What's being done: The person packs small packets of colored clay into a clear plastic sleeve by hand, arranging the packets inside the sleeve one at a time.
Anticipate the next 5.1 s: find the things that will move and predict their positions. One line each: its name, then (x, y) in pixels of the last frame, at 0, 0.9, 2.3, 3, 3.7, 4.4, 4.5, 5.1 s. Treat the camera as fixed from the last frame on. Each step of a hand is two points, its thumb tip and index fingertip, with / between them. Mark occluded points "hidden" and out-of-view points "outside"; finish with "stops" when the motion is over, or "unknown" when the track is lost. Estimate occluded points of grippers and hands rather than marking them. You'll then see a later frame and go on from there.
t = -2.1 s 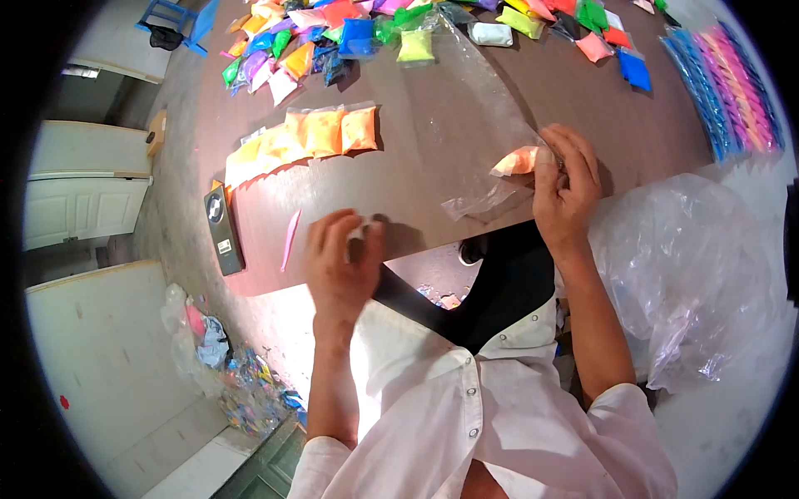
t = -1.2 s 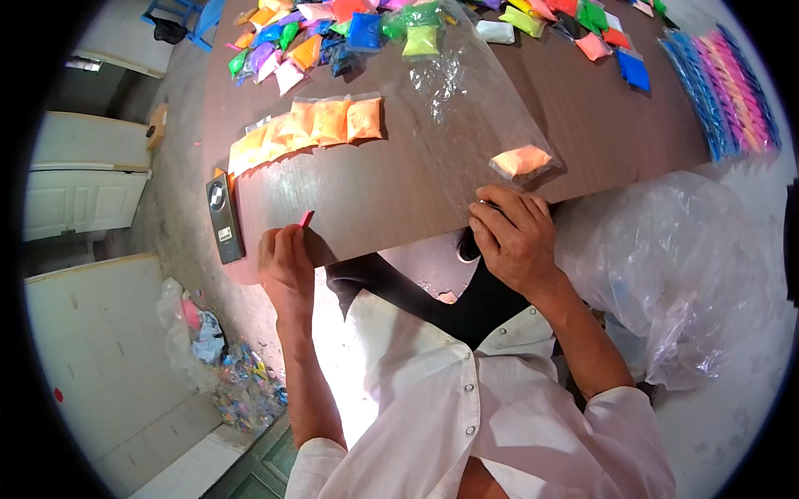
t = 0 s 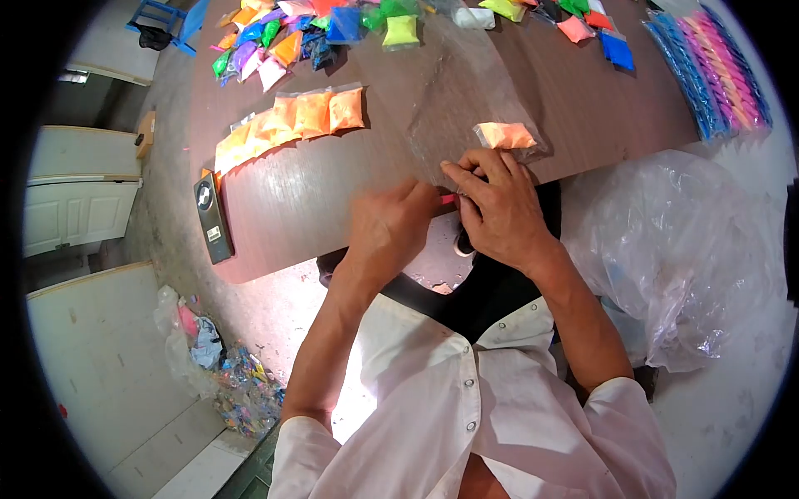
pink plastic clay knife: (443, 200) (455, 218) hidden (435, 182) (408, 219) (316, 191) stops
clear plastic sleeve: (472, 94) (465, 102) (467, 104) (464, 94) (465, 89) (479, 68) (480, 66) (488, 67)
left hand: (427, 200)/(429, 195) (434, 221)/(439, 215) (430, 227)/(440, 222) (414, 189)/(418, 181) (394, 223)/(394, 216) (454, 160)/(455, 133) (480, 151)/(485, 119) (488, 133)/(489, 122)
right hand: (464, 198)/(452, 171) (476, 208)/(452, 175) (481, 209)/(452, 175) (481, 205)/(451, 174) (483, 206)/(455, 179) (537, 142)/(537, 113) (538, 136)/(537, 110) (543, 134)/(543, 103)

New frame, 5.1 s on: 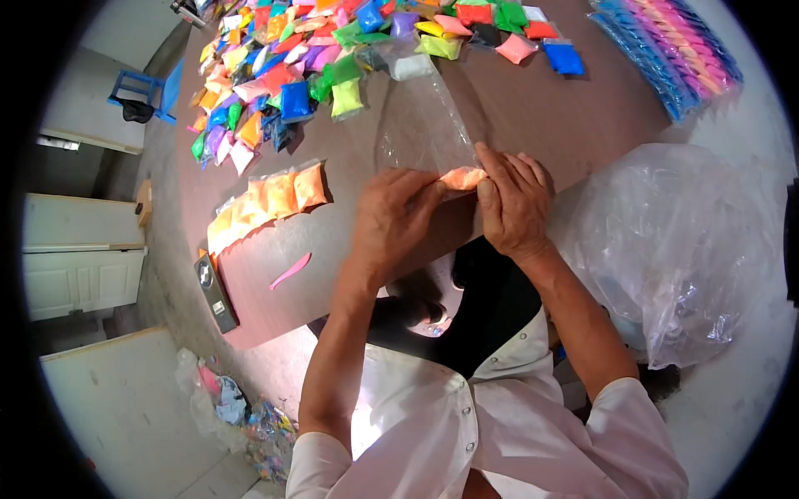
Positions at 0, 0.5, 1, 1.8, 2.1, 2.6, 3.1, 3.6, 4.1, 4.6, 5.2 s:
clear plastic sleeve: (422, 125) (421, 127) (414, 132) (419, 139) (419, 137) (414, 126) (416, 125) (412, 141) (413, 140) (415, 127) (425, 127)
orange clay packet: (310, 187) (310, 187) (310, 187) (324, 196) (391, 166) (461, 162) stops
orange clay packet: (281, 195) (281, 195) (281, 195) (281, 195) (281, 195) (281, 195) (281, 195) (292, 197) (313, 210) (427, 156) (457, 149)
left hand: (434, 190)/(435, 178) (443, 192)/(446, 182) (449, 204)/(448, 187) (317, 192)/(313, 174) (379, 178)/(369, 164) (450, 178)/(442, 165) (449, 183)/(443, 171) (296, 192)/(285, 179) (308, 212)/(297, 194) (408, 163)/(406, 152) (432, 164)/(433, 151)

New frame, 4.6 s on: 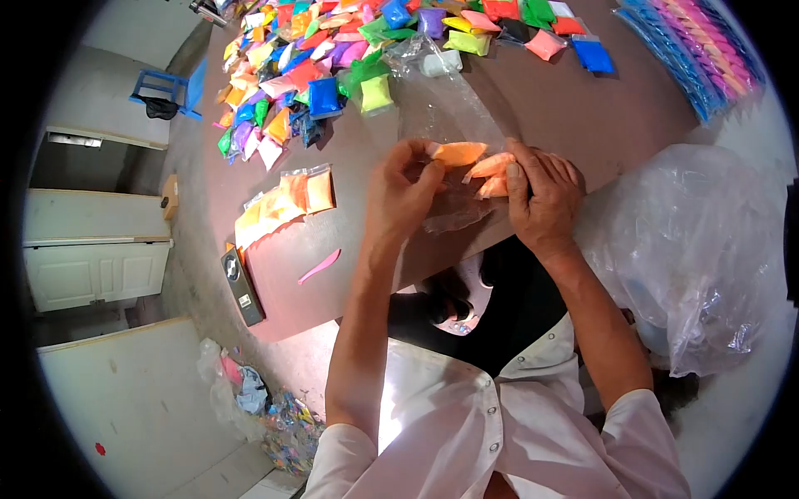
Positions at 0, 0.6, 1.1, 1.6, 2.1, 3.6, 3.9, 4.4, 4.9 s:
clear plastic sleeve: (447, 125) (457, 125) (451, 134) (451, 135) (454, 132) (428, 140) (426, 152) (429, 150) (433, 136)
orange clay packet: (494, 187) (494, 185) (493, 187) (491, 188) (492, 186) (463, 215) stops
orange clay packet: (492, 165) (493, 163) (489, 166) (489, 167) (490, 166) (457, 196) stops
orange clay packet: (458, 153) (489, 147) (484, 151) (484, 151) (484, 150) (459, 178) stops
orange clay packet: (320, 191) (320, 191) (325, 186) (384, 211) (370, 209) (452, 164) stops
orange clay packet: (295, 193) (295, 193) (295, 193) (295, 193) (295, 193) (295, 193) (300, 188) (324, 186) (434, 150)
left hand: (440, 160)/(437, 150) (464, 162)/(465, 149) (336, 178)/(327, 167) (361, 209)/(358, 188) (362, 196)/(360, 186) (420, 184)/(420, 171) (294, 176)/(285, 170) (323, 190)/(315, 173) (416, 162)/(416, 153)
right hand: (512, 165)/(514, 144) (511, 166)/(511, 134) (511, 167)/(511, 136) (512, 168)/(509, 139) (511, 168)/(510, 138) (476, 179)/(469, 142) stops

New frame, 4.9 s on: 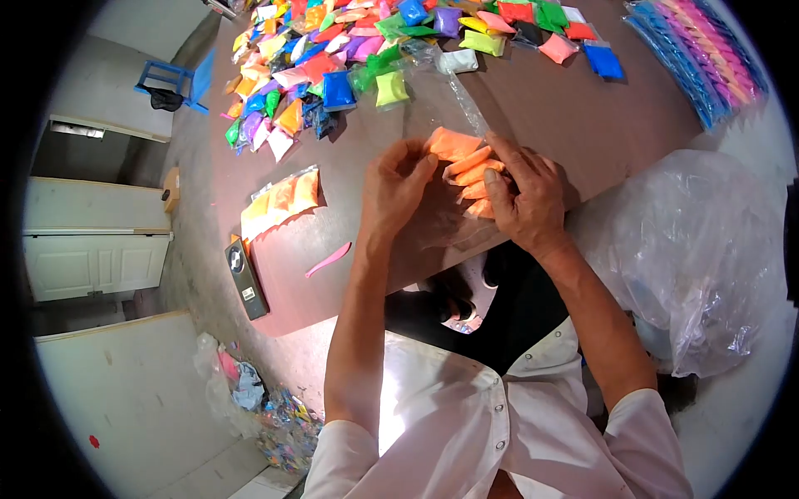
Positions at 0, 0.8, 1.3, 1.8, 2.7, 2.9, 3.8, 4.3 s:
clear plastic sleeve: (452, 131) (448, 134) (446, 143) (444, 141) (451, 142) (451, 142) (436, 157) (438, 155)
orange clay packet: (469, 161) (467, 162) (468, 166) (468, 164) (453, 176) stops
orange clay packet: (452, 145) (466, 145) (464, 147) (464, 146) (464, 146) (463, 146) (451, 165) (451, 165)
orange clay packet: (306, 188) (306, 188) (321, 190) (358, 216) (460, 131) (462, 131) (450, 149) (450, 149)
orange clay packet: (282, 197) (282, 197) (282, 197) (282, 197) (282, 197) (282, 197) (286, 194) (317, 179)
left hand: (432, 156)/(432, 148) (428, 163)/(431, 150) (331, 194)/(323, 191) (346, 205)/(345, 183) (437, 148)/(438, 140) (437, 146)/(438, 135) (282, 190)/(276, 184) (322, 181)/(305, 156)
right hand: (492, 174)/(491, 135) (490, 174)/(490, 133) (491, 176)/(492, 136) (491, 174)/(491, 135) (489, 172)/(491, 134) (488, 173)/(490, 135) (484, 153)/(485, 122) (482, 155)/(480, 127)

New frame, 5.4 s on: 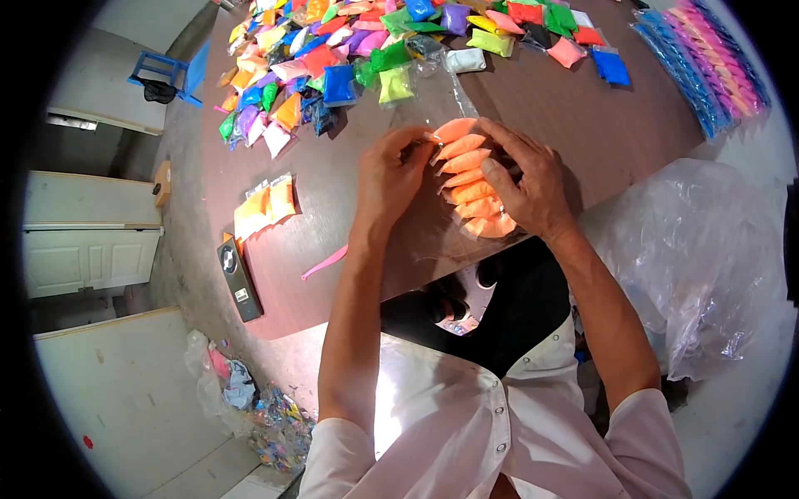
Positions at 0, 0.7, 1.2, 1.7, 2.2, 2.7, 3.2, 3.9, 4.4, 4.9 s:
clear plastic sleeve: (453, 156) (450, 159) (436, 164) (436, 163) (441, 161) (447, 158) (452, 155) (435, 161) (437, 160) (441, 157)
orange clay packet: (453, 130) (457, 135) (453, 137) (454, 136) (455, 136) (439, 142) stops
orange clay packet: (281, 198) (281, 198) (288, 197) (315, 212) (378, 140) (438, 119) (451, 117) (445, 122) (428, 129) (428, 129)
orange clay packet: (258, 207) (258, 207) (258, 207) (258, 207) (258, 207) (258, 207) (258, 207) (263, 210) (297, 196) (410, 107)
left hand: (424, 143)/(425, 134) (427, 148)/(431, 137) (295, 183)/(290, 178) (306, 214)/(304, 196) (375, 139)/(361, 128) (420, 134)/(423, 128) (420, 132)/(425, 121) (256, 207)/(247, 203) (292, 200)/(283, 186) (400, 113)/(399, 106)
right hand: (489, 162)/(486, 126) (484, 158)/(480, 120) (483, 157)/(479, 121) (483, 155)/(478, 122) (485, 156)/(480, 123) (485, 156)/(480, 120) (487, 154)/(479, 114) (483, 155)/(475, 118) (486, 148)/(485, 112) (477, 117)/(472, 92)

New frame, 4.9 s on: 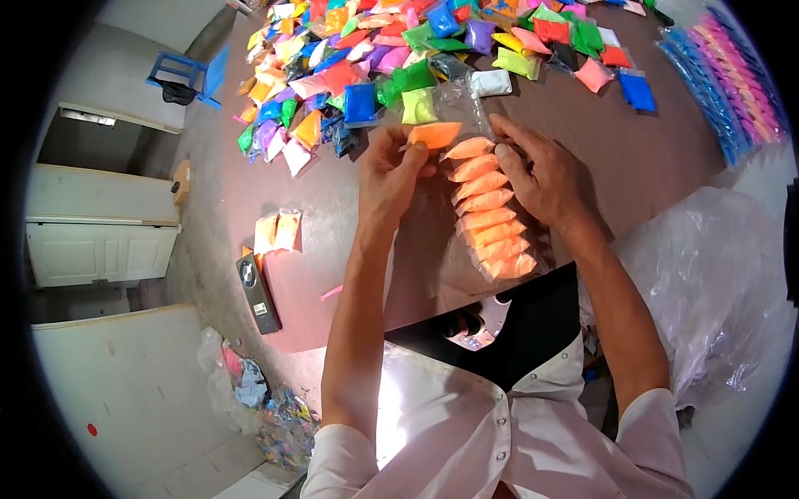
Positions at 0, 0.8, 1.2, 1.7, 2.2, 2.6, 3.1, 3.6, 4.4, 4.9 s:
clear plastic sleeve: (464, 190) (451, 190) (451, 198) (443, 199) (443, 199) (446, 198) stops
orange clay packet: (433, 135) (448, 145) stops
orange clay packet: (287, 230) (287, 230) (287, 230) (293, 230) (333, 242) (372, 161) (433, 134) stops
orange clay packet: (265, 233) (265, 233) (265, 233) (265, 233) (265, 233) (265, 233) (265, 233) (265, 233) (307, 201) (392, 133)
left hand: (423, 141)/(422, 133) (427, 163)/(425, 151) (409, 169)/(407, 151) (310, 242)/(308, 238) (322, 240)/(318, 219) (350, 169)/(349, 163) (409, 151)/(410, 141) (400, 160)/(397, 144) (300, 211)/(295, 199) (386, 143)/(383, 134)
right hand: (502, 150)/(497, 121) (475, 152)/(466, 122) (471, 155)/(465, 126) (475, 153)/(467, 127) (475, 150)/(469, 125) (474, 152)/(468, 126) (472, 153)/(465, 123) stops

